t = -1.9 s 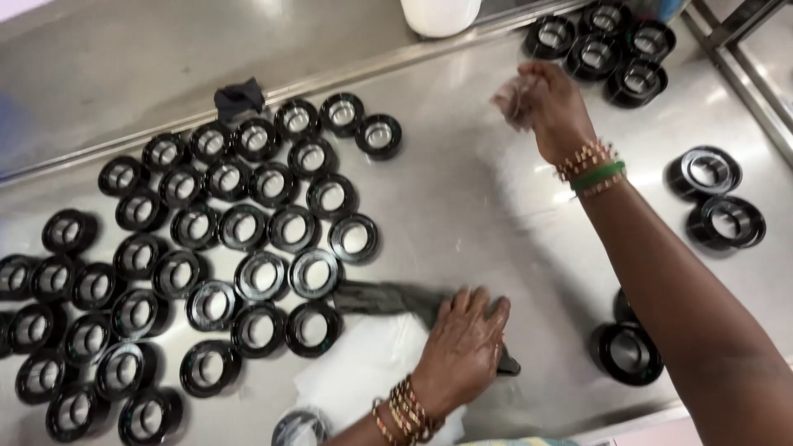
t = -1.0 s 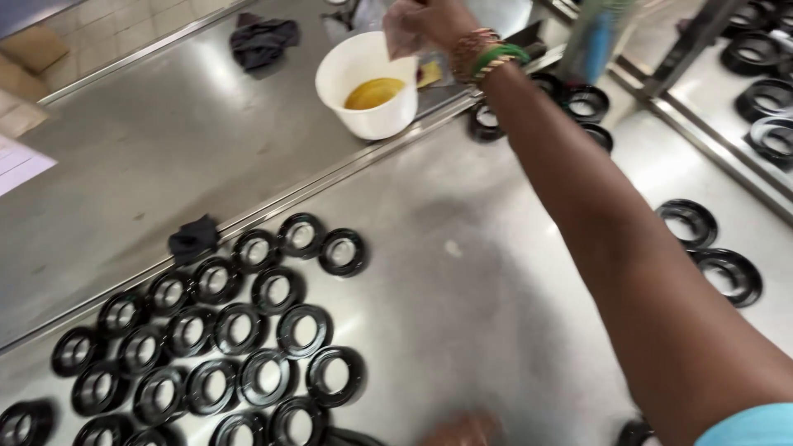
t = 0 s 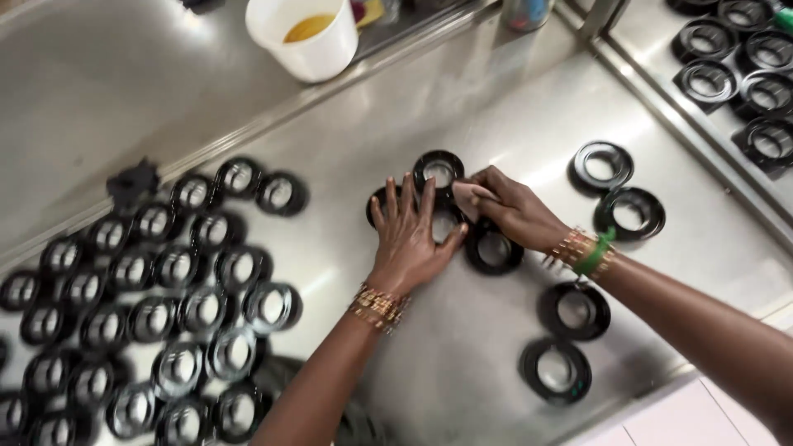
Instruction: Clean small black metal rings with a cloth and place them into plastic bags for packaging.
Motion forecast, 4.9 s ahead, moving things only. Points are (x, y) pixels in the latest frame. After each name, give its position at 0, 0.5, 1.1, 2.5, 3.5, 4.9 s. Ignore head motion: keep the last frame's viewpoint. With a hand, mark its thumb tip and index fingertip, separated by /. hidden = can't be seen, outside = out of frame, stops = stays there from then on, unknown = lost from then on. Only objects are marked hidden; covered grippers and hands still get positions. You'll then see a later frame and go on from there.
small pink cloth: (468, 198) (428, 273) (378, 336) (476, 272) (429, 307) (516, 266)
black metal ring: (388, 208) (352, 292) (382, 327) (239, 266) stops
black metal ring: hidden hidden hidden (288, 314) (259, 316) (259, 316)
black metal ring: (439, 173) (392, 287) (392, 287) (392, 287) (380, 328) (279, 282)
black metal ring: (494, 248) (299, 337) stops
left hand: (459, 224)/(428, 171) (360, 343)/(343, 275) (378, 333)/(351, 290) (347, 332)/(338, 273) (402, 336)/(386, 266) (432, 387)/(435, 311)
right hand: (477, 191)/(471, 177) (433, 258)/(425, 243) (389, 291)/(372, 294) (485, 251)/(466, 244) (465, 280)/(438, 256) (536, 246)/(507, 232)

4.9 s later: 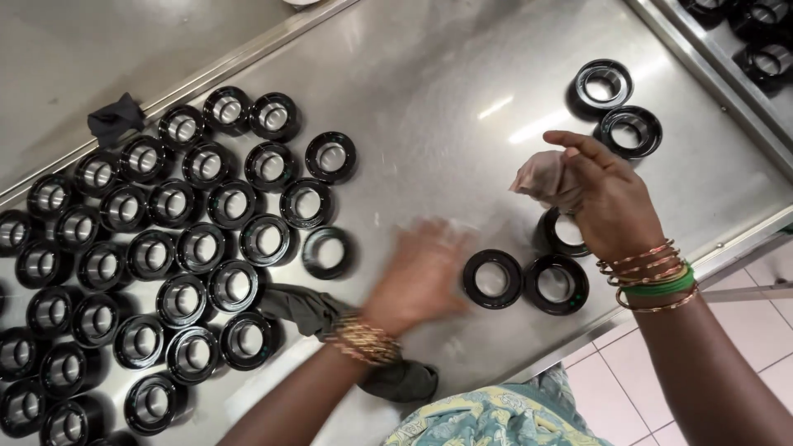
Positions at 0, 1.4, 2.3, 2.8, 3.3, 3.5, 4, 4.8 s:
small pink cloth: (544, 178) (507, 228) (580, 159) (495, 209) (480, 250) (492, 203) (469, 210) (484, 238)
black metal ring: hidden (447, 243) (374, 286) (359, 292) stops
black metal ring: (628, 133) (628, 133) (602, 157) (439, 241) (487, 245) (452, 230) (382, 238) (382, 238)
black metal ring: (601, 85) (601, 85) (601, 85) (601, 85) (601, 85) (601, 85) (459, 215) (485, 230)
left hand: (452, 302)/(456, 230) (459, 277)/(452, 211) (378, 299)/(393, 259) (462, 275)/(446, 213) (491, 257)/(462, 201) (472, 260)/(451, 191) (467, 250)/(447, 173) (501, 253)/(481, 187)
right hand: (566, 155)/(536, 144) (513, 205)/(489, 200) (582, 136)/(565, 129) (498, 195)/(481, 190) (496, 203)/(466, 205) (523, 176)/(502, 166) (484, 178)/(468, 177) (513, 194)/(485, 195)

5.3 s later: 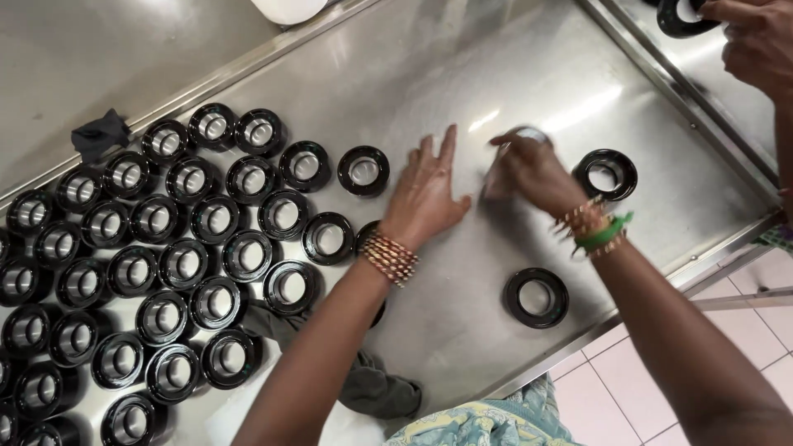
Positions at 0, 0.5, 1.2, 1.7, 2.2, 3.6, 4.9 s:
small pink cloth: (498, 177) (541, 189) (494, 241) (556, 209) (514, 259) (568, 240) (501, 201)
black metal ring: (562, 185) (499, 209) (504, 233) (427, 323) stops
black metal ring: (537, 297) (537, 297) (537, 297) (518, 267) (515, 251) hidden (437, 275)
left hand: (450, 197)/(443, 125) (496, 250)/(499, 173) (524, 264)/(504, 194) (530, 313)/(522, 244) (509, 239)/(470, 237) (522, 235)/(517, 197) (308, 221)/(268, 177)
right hand: (521, 150)/(502, 142) (556, 174)/(541, 164) (532, 197)/(505, 200) (569, 193)/(549, 184) (535, 207)/(498, 211) (551, 209)/(535, 198) (504, 180)/(502, 163)

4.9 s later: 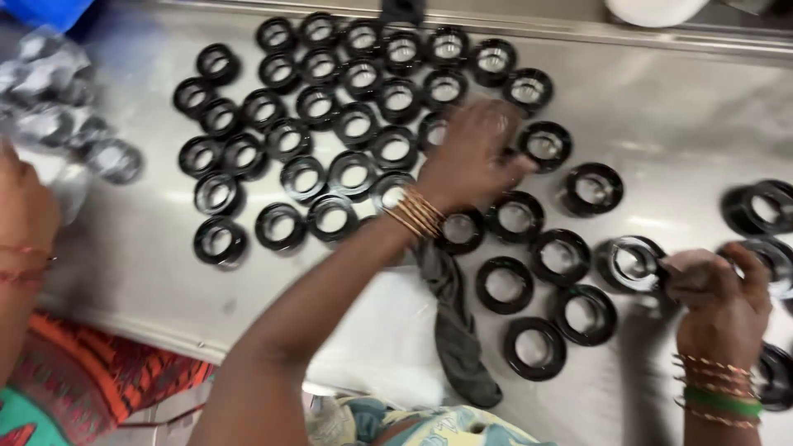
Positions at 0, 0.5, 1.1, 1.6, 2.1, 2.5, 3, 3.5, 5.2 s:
small pink cloth: (694, 276) (710, 292) (724, 275) (692, 272) (700, 276) (700, 269) (685, 265) (689, 273) (709, 259)
dark grey-green rag: (454, 322) (454, 322) (454, 322) (454, 322) (454, 322) (454, 322) (454, 322) (454, 322) outside
black metal ring: (469, 111) (469, 111) (469, 111) (469, 111) (455, 105) (405, 116) (350, 108) (350, 108) hidden
black metal ring: (473, 156) (473, 156) (473, 156) (473, 156) (452, 150) hidden hidden hidden hidden
black metal ring: (458, 228) (458, 228) (458, 228) (458, 228) (425, 210) (367, 194) hidden hidden hidden
black metal ring: (513, 216) (513, 216) (513, 216) (513, 216) (472, 195) (407, 180) (364, 156) (364, 156) hidden
black metal ring: (504, 285) (504, 285) (504, 285) (504, 285) (504, 285) (504, 285) (496, 272) (488, 261) hidden
black metal ring: (560, 256) (560, 256) (560, 256) (560, 256) (560, 256) (560, 256) (560, 256) (530, 221) (470, 110)
black metal ring: (534, 348) (534, 348) (534, 348) (534, 348) (534, 348) (534, 348) (534, 348) (529, 318) hidden
black metal ring: (582, 315) (582, 315) (582, 315) (582, 315) (582, 315) (582, 315) (582, 315) (572, 276) (440, 205)
black metal ring: hidden (383, 165) (304, 154) (268, 140) (268, 140) (268, 140) hidden hidden hidden
left hand: (526, 177)/(515, 123) (378, 164)/(360, 111) (295, 152)/(285, 123) (509, 197)/(501, 139) (469, 185)/(463, 132) (407, 172)/(398, 125) (554, 294)/(572, 211) (589, 309)/(623, 261) outside
right hand: (717, 260)/(723, 245) (735, 287)/(725, 280) (754, 267)/(763, 247) (723, 260)/(728, 244) (727, 266)/(733, 247) (727, 259)/(736, 238) (715, 258)/(719, 237) (713, 264)/(718, 247) (743, 251)/(737, 228)

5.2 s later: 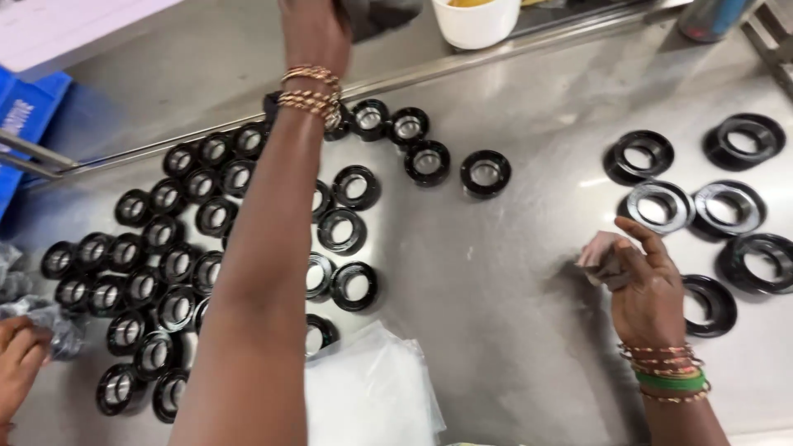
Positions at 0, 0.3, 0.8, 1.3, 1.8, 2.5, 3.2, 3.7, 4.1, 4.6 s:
small pink cloth: (605, 258) (600, 262) (612, 257) (670, 295) outside (675, 209) (590, 218) outside outside outside
dark grey-green rag: (378, 15) (398, 46) stops
black metal ring: (484, 172) (490, 179) (423, 215) hidden hidden hidden hidden hidden hidden hidden
black metal ring: hidden hidden (680, 195) (680, 195) (616, 218) (538, 245) (466, 279) (450, 291) (454, 294) (437, 280)
black metal ring: (641, 156) (641, 156) (641, 156) (641, 156) (651, 146) (544, 183) (477, 229) stops
black metal ring: (746, 140) (746, 140) (746, 140) (746, 140) (785, 118) (653, 154) (547, 200) stops
left hand: (339, 3)/outside (503, 122)/(448, 97) (433, 166)/(399, 132) (487, 156)/(457, 116) outside/(790, 116) (650, 219)/(653, 185) (485, 305)/(467, 249) (473, 318)/(459, 265) (456, 300)/(457, 267) (466, 313)/(447, 266)
right hand: (626, 243)/(617, 221) (621, 246)/(609, 227) (633, 241)/(619, 226) (694, 278)/(664, 260) outside (681, 205)/(680, 187) (599, 205)/(593, 180) outside outside outside

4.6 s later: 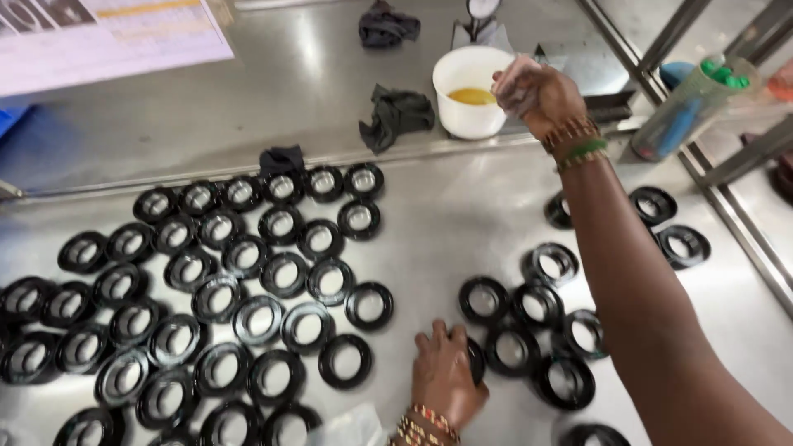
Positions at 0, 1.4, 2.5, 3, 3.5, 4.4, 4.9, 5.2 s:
small pink cloth: (517, 84) (562, 326) (493, 408) (567, 342) (501, 404) (603, 336) (527, 391) (561, 343)
black metal ring: (463, 361) (437, 366) stops
black metal ring: (484, 300) (463, 292) (463, 278) stops
black metal ring: (511, 349) (511, 349) (514, 406) (442, 420) stops
black metal ring: (564, 380) (564, 380) (564, 380) (530, 387) (529, 406) (416, 307) stops
black metal ring: (537, 306) (537, 306) (537, 306) (537, 306) (537, 306) (549, 338) (536, 390) (533, 333)
left hand: (481, 398)/(458, 342) (490, 307)/(454, 277) (503, 405)/(470, 357) (518, 422)/(510, 350) (512, 431)/(511, 366) (559, 373)/(530, 309) (510, 355)/(478, 361) (542, 359)/(525, 296)
right hand: (523, 69)/(511, 89) (587, 317)/(569, 296) (515, 366)/(483, 355) (580, 336)/(567, 316) (524, 359)/(490, 357) (620, 328)/(612, 308) (552, 351)/(516, 346) (581, 334)/(565, 315)

